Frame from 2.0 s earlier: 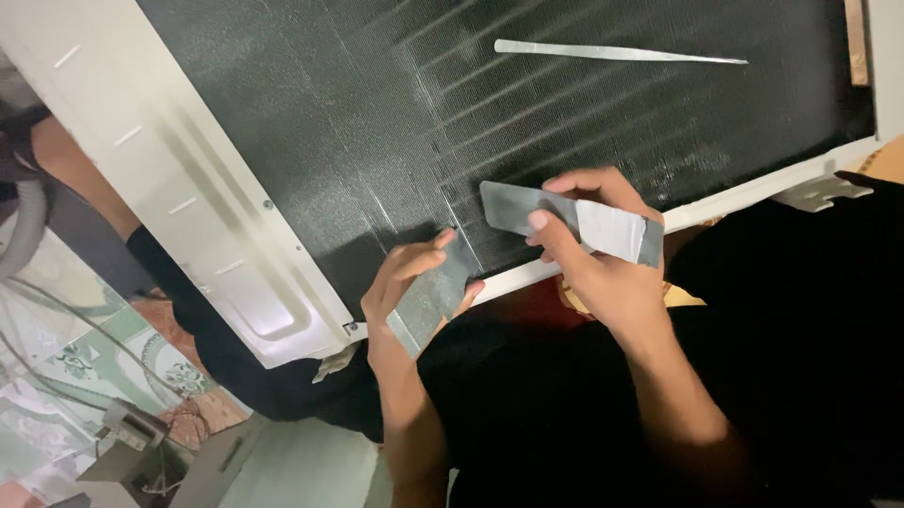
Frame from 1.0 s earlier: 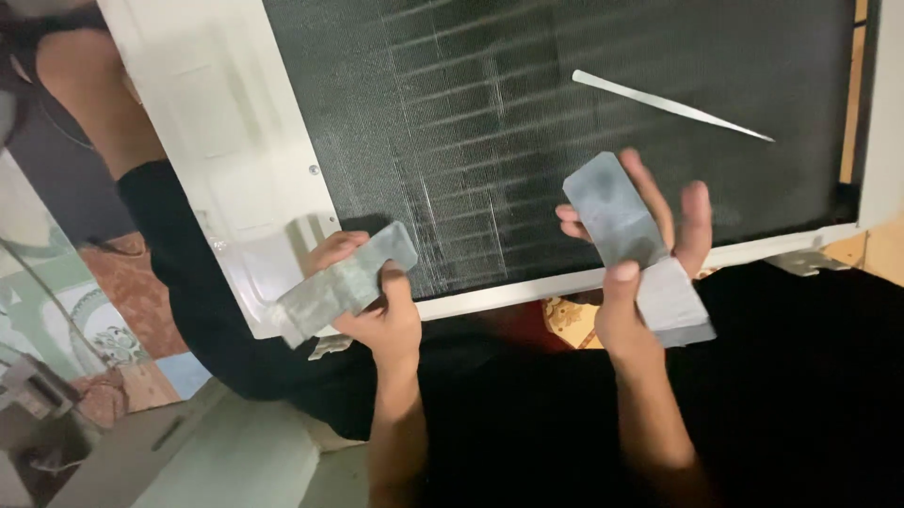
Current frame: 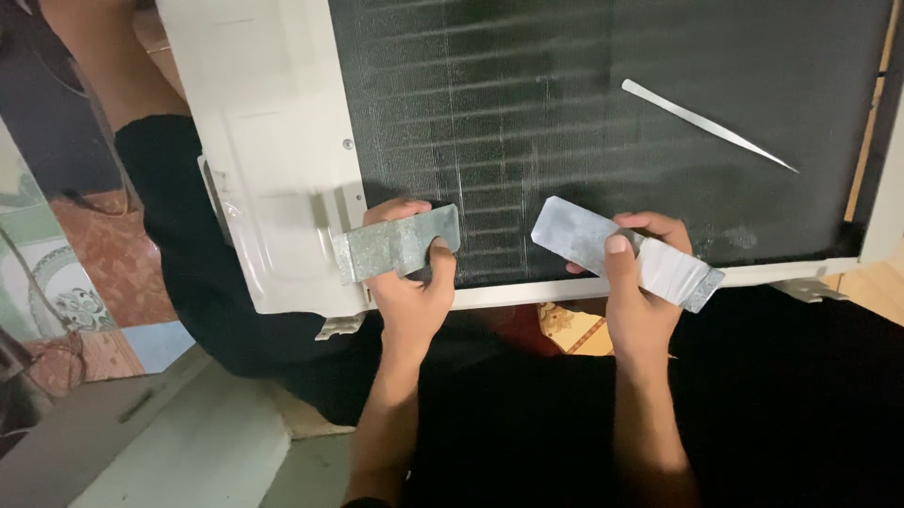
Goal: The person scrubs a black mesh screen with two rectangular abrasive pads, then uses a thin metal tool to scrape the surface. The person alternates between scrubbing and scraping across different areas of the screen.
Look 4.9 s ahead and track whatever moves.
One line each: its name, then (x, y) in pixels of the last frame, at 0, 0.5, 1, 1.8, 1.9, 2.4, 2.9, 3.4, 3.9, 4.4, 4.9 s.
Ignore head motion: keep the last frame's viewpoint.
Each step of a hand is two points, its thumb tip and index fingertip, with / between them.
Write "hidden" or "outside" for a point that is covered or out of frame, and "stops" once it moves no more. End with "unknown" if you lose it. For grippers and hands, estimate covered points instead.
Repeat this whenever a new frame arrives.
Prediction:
bare galvanized metal plate: (398, 244) (401, 243) (402, 242) (434, 215) (434, 209) (465, 216) (452, 218) (460, 228) (469, 233) (474, 250) (470, 267)
metal plate wrapped with white tape: (626, 254) (625, 250) (622, 249) (614, 246) (612, 244) (607, 243) stops
left hand: (438, 235)/(418, 214) (445, 227)/(416, 211) (454, 218)/(412, 204) (496, 249)/(453, 183) (487, 252)/(452, 189) (477, 258)/(472, 197) (469, 254)/(460, 211) (473, 220)/(467, 197) (466, 212)/(465, 205) (466, 231)/(465, 224) (463, 238)/(466, 241)
right hand: (614, 242)/(630, 221) (599, 233)/(607, 224) (612, 232)/(612, 218) (599, 228)/(595, 214) (598, 227)/(596, 216) (596, 226)/(594, 215) (597, 227)/(596, 212) (595, 227)/(590, 212) (592, 224)/(587, 210) (595, 224)/(592, 212) (601, 225)/(597, 213)

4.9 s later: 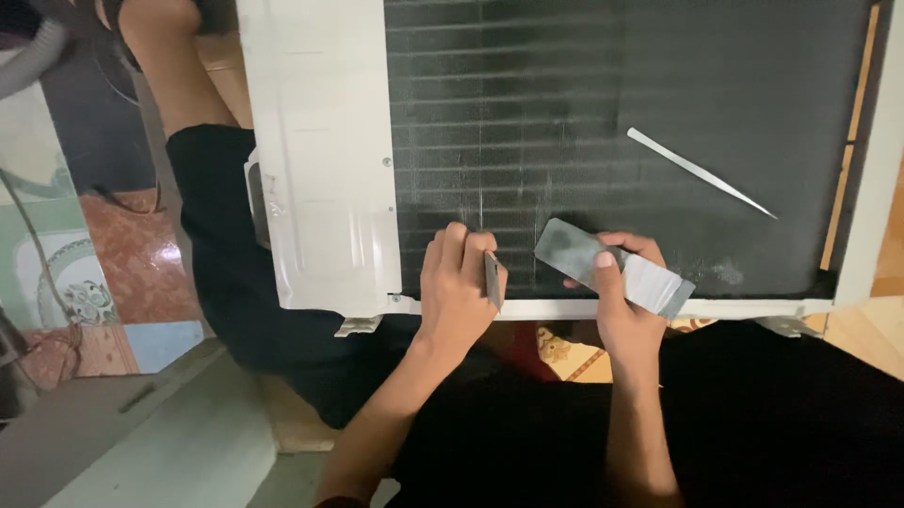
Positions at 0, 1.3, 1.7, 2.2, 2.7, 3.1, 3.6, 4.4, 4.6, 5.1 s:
bare galvanized metal plate: (492, 279) (491, 285) (479, 259) (385, 278) (402, 258) (430, 215) (435, 203) (458, 205) (465, 213) (486, 232)
metal plate wrapped with white tape: (613, 268) (712, 269) (652, 263) (649, 251) (636, 250) (621, 249) (620, 245) stops
left hand: (486, 253)/(491, 255) (527, 261)/(523, 243) (508, 245)/(513, 234) (413, 257)/(417, 246) (421, 243)/(419, 227) (452, 199)/(456, 187) (452, 187)/(458, 179) (478, 191)/(490, 187) (481, 196)/(497, 192) (498, 204)/(515, 196)
right hand: (612, 253)/(607, 243) (681, 242)/(749, 219) (624, 253)/(645, 237) (624, 253)/(684, 215) (616, 272)/(668, 235) (611, 265)/(646, 231) (609, 261)/(638, 224) (603, 255)/(631, 220) stops

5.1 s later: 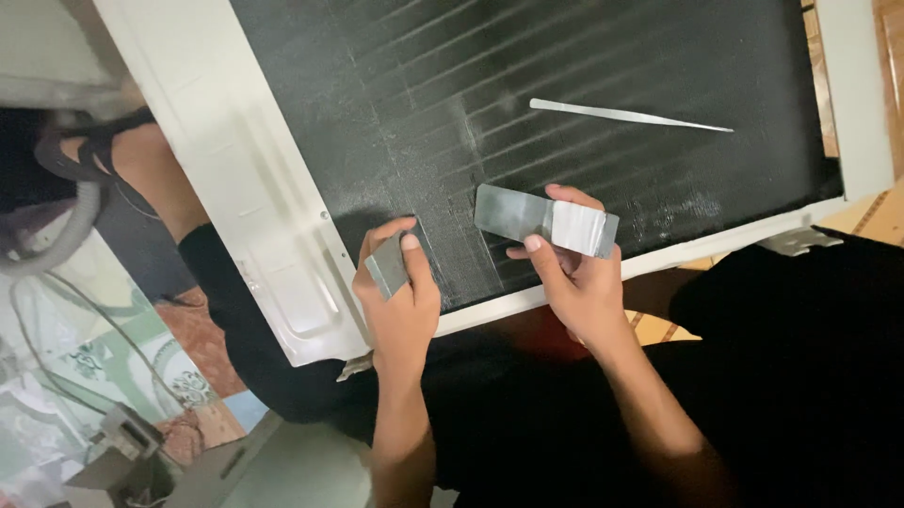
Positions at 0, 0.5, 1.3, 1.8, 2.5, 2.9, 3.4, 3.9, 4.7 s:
bare galvanized metal plate: (393, 264) (394, 271) (400, 282) (397, 287) (408, 287) (407, 298) (415, 313) (428, 324) (378, 246)
metal plate wrapped with white tape: (547, 220) (545, 219) (546, 220) (544, 222) (541, 221) (544, 220) (543, 220) (541, 222) (583, 228)
left hand: (394, 234)/(414, 219) (401, 242)/(420, 226) (410, 258)/(430, 246) (410, 268)/(430, 252) (417, 267)/(431, 248) (420, 280)/(432, 256) (424, 291)/(439, 271) (444, 307)/(441, 280) (393, 226)/(384, 199)
right hand: (535, 239)/(551, 193) (530, 235)/(544, 187) (533, 234)/(545, 186) (530, 236)/(544, 189) (527, 238)/(541, 189) (530, 238)/(544, 189) (531, 236)/(545, 189) (523, 246)/(544, 195) (559, 230)/(598, 196)

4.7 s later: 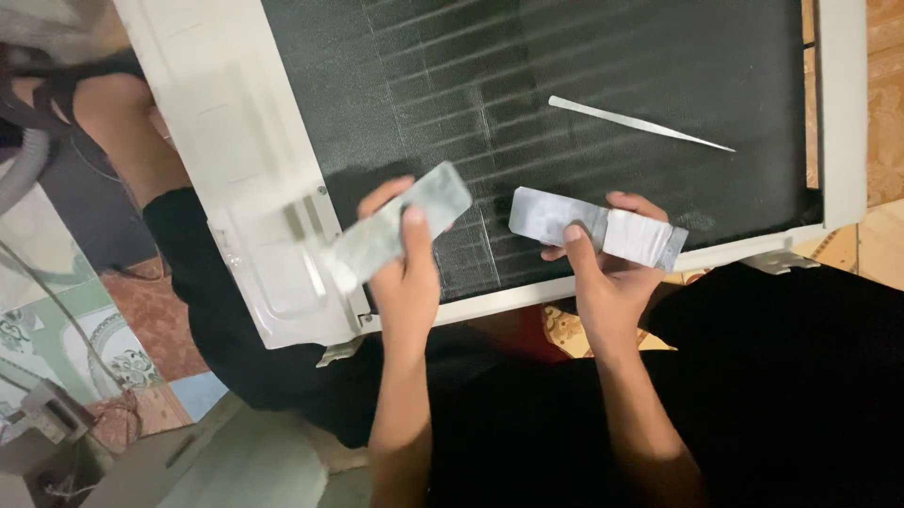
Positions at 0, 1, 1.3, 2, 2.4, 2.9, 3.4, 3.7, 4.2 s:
bare galvanized metal plate: (395, 229) (433, 86) (440, 76) (450, 68) (457, 53) (461, 37) (469, 56) (463, 76) (471, 114)
metal plate wrapped with white tape: (599, 229) (580, 222) (577, 223) stops
left hand: (413, 210)/(405, 182) (457, 75)/(453, 42) (463, 60)/(457, 29) (472, 54)/(480, 20) (481, 51)/(484, 14) (498, 34)/(487, 27) (501, 51)/(495, 68) (499, 71)/(494, 75) (500, 92)/(504, 114)
right hand: (576, 228)/(616, 198) (556, 230)/(593, 193) (555, 231)/(587, 192) (551, 232)/(583, 195) (551, 234)/(580, 197) (551, 232)/(579, 197) (551, 233)/(578, 198) (550, 232)/(576, 199) (556, 226)/(574, 201)

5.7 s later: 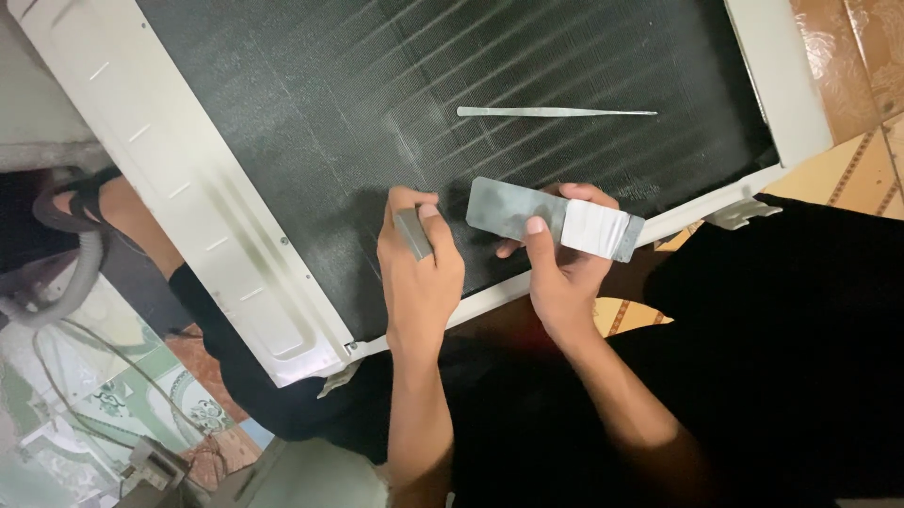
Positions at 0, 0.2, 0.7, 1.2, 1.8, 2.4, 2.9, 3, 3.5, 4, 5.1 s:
bare galvanized metal plate: (414, 233) (422, 252) (448, 285) (449, 304) (364, 200) (463, 244) (507, 238) (512, 231) (513, 232) (521, 229) (520, 222)
metal plate wrapped with white tape: (555, 219) (554, 219) (554, 218) (551, 220) (543, 220) (749, 157) (796, 145) (836, 126) (785, 117) (725, 133) (698, 128)
left hand: (420, 207)/(438, 203) (429, 219)/(440, 217) (455, 249)/(464, 251) (468, 265)/(466, 273) (363, 176)/(372, 152) (517, 241)/(483, 206) (554, 229)/(519, 193) (555, 221)/(520, 190) (555, 223)/(513, 191) (567, 216)/(530, 188) (564, 210)/(535, 186)
right hand: (537, 219)/(569, 190) (537, 219)/(569, 191) (535, 218)/(569, 190) (535, 220)/(564, 192) (524, 229)/(554, 190) (724, 145)/(808, 128) (765, 137)/(852, 115) (771, 138)/(837, 118) (815, 106)/(765, 74) (771, 107)/(699, 114) (744, 99)/(680, 111)

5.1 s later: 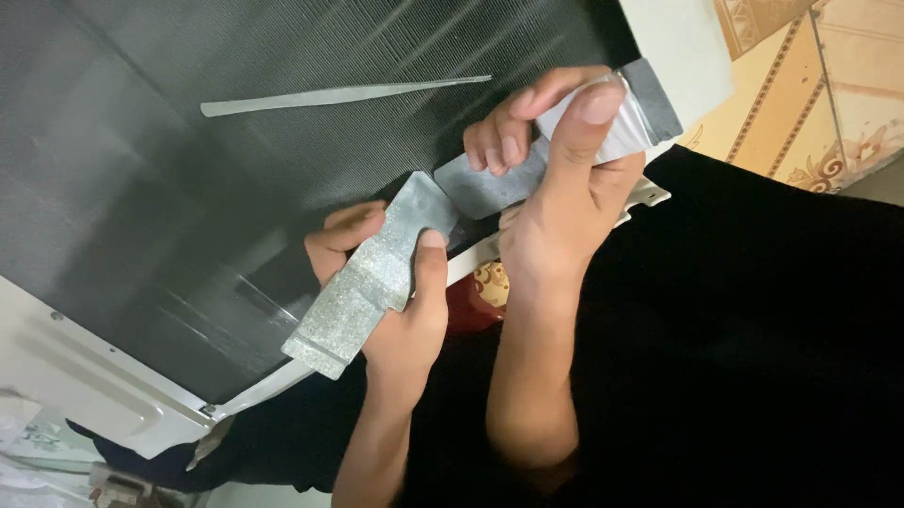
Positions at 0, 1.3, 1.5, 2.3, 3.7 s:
bare galvanized metal plate: (371, 275) (365, 262) (357, 263) (360, 264) (217, 408)
metal plate wrapped with white tape: (554, 141) (555, 130) (573, 139) (539, 151) (678, 148)
left hand: (432, 239)/(379, 222) (434, 227)/(378, 208) (419, 227)/(363, 215) (419, 225)/(369, 215) (221, 384)/(245, 366)
right hand: (606, 97)/(532, 109) (620, 87)/(529, 71) (658, 96)/(568, 69) (600, 122)/(522, 90) (640, 148)/(736, 89)

